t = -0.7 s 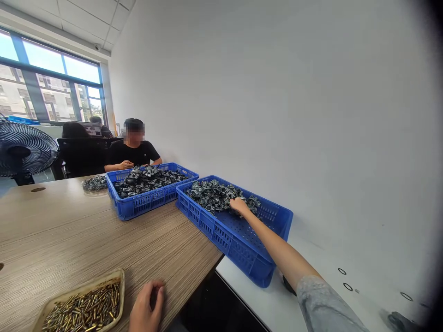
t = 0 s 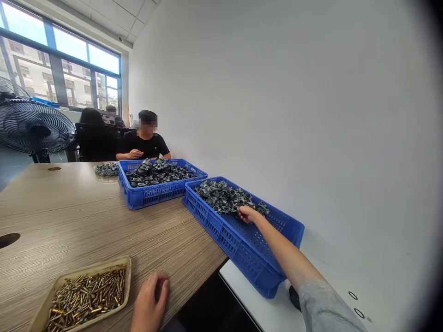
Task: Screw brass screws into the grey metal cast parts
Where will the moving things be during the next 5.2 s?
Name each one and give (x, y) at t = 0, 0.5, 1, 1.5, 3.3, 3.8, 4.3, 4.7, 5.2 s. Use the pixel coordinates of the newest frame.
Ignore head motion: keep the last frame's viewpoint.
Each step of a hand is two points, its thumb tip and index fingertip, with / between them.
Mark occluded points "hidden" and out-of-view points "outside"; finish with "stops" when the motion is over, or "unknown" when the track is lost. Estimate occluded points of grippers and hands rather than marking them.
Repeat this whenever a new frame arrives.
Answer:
red-handled screwdriver: hidden (244, 202) (226, 221) (181, 273) hidden hidden (202, 247) stops
grey metal cast part: hidden (245, 190) (221, 208) (172, 261) (160, 269) (157, 268) stops
left hand: (168, 280)/(168, 281) (168, 280)/(168, 282) (165, 282)/(165, 273) (166, 281)/(156, 261) (168, 278)/(150, 262) (131, 296)/(134, 282) (92, 289)/(100, 284) (96, 287)/(94, 292) (93, 290)/(96, 291)
right hand: (234, 203)/(234, 205) (239, 194)/(237, 195) (224, 221)/(223, 224) (178, 280)/(183, 286) unknown

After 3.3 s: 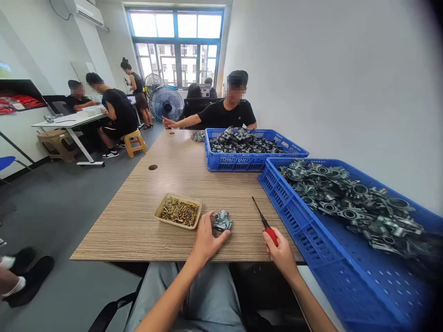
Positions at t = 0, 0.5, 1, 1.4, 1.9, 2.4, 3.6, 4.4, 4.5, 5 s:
red-handled screwdriver: hidden hidden (268, 227) (267, 226) (266, 227) (267, 227) (267, 226) (265, 227) (265, 226) (267, 244)
left hand: (226, 230)/(215, 212) (198, 224)/(201, 217) (180, 207)/(184, 207) (182, 208)/(181, 209) (181, 208)/(182, 209) (184, 207)/(187, 208) (223, 222)/(226, 223) (223, 226)/(223, 223) (223, 227)/(224, 224) (224, 232)/(226, 228)

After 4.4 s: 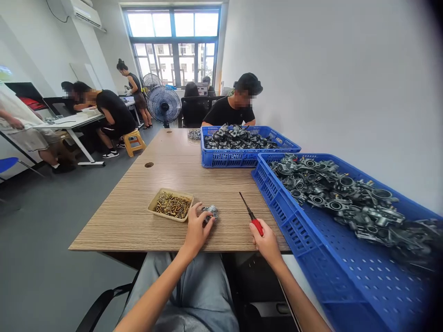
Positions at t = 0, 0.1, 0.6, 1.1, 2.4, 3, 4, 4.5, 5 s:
red-handled screwdriver: (253, 219) (253, 217) (250, 232) (246, 233) (245, 232) (245, 231) (242, 230) stops
right hand: (251, 223)/(250, 224) (252, 223)/(250, 221) (252, 235)/(249, 233) (249, 235)/(247, 237) (247, 231)/(246, 238) (248, 227)/(249, 237) (247, 234)/(249, 230) (248, 234)/(251, 233) (248, 232)/(251, 233)

